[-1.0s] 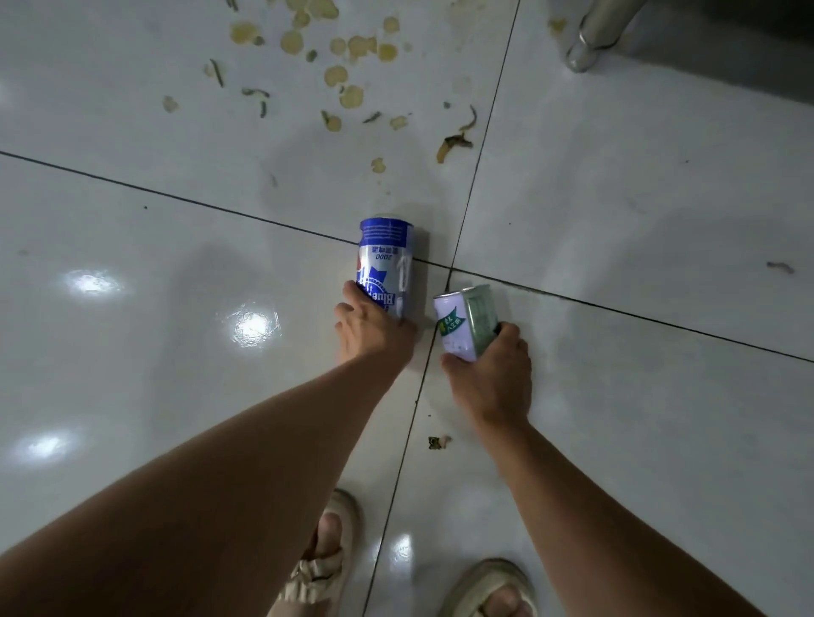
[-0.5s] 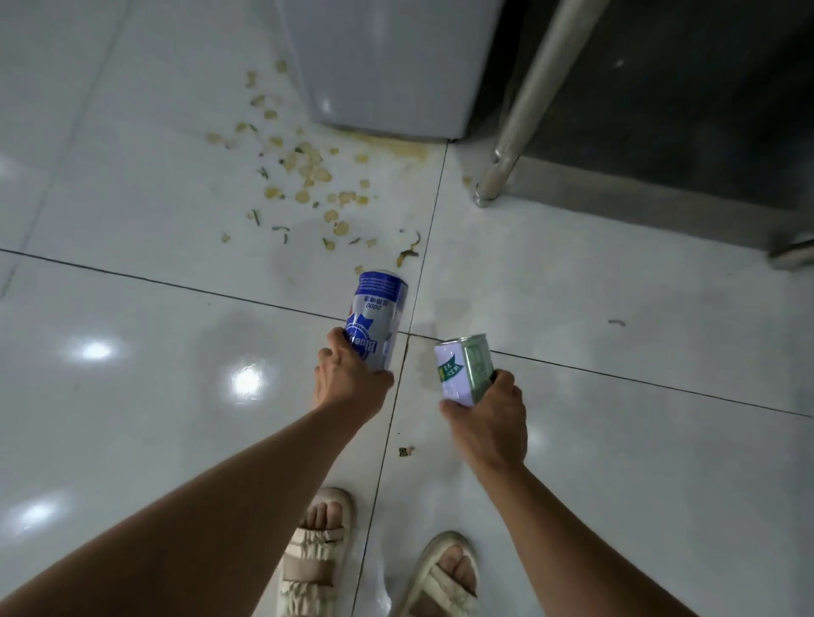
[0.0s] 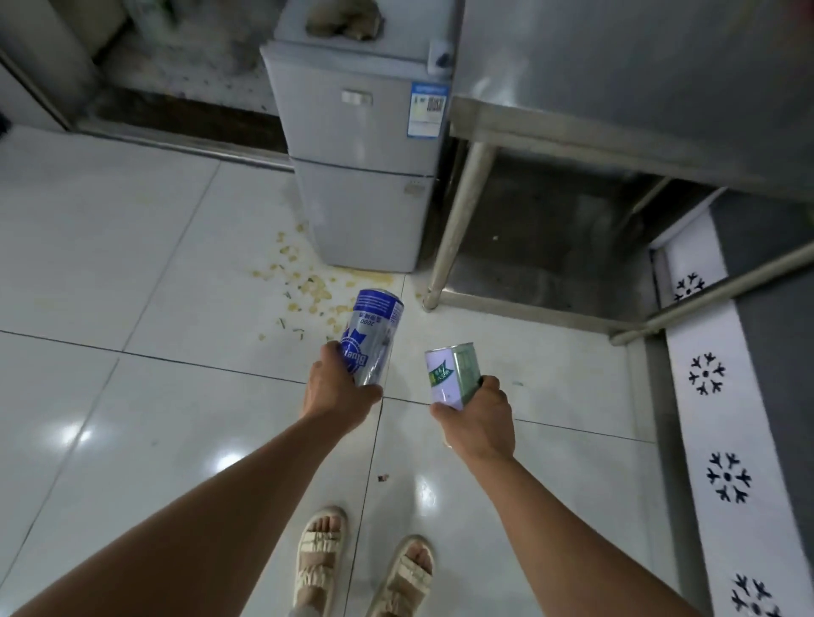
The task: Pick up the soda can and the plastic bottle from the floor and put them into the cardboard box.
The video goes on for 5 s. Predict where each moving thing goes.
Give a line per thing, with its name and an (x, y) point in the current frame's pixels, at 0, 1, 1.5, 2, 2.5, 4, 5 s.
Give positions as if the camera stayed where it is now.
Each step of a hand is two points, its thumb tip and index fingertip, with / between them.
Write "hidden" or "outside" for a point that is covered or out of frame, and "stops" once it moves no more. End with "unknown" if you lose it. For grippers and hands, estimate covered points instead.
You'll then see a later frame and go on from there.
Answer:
blue and silver can: (369, 338) outside hidden hidden hidden hidden hidden
plastic bottle with green and white label: (455, 384) outside hidden hidden hidden hidden hidden
left hand: (381, 391)/(349, 352) outside unknown
right hand: (437, 403)/(470, 389) outside unknown

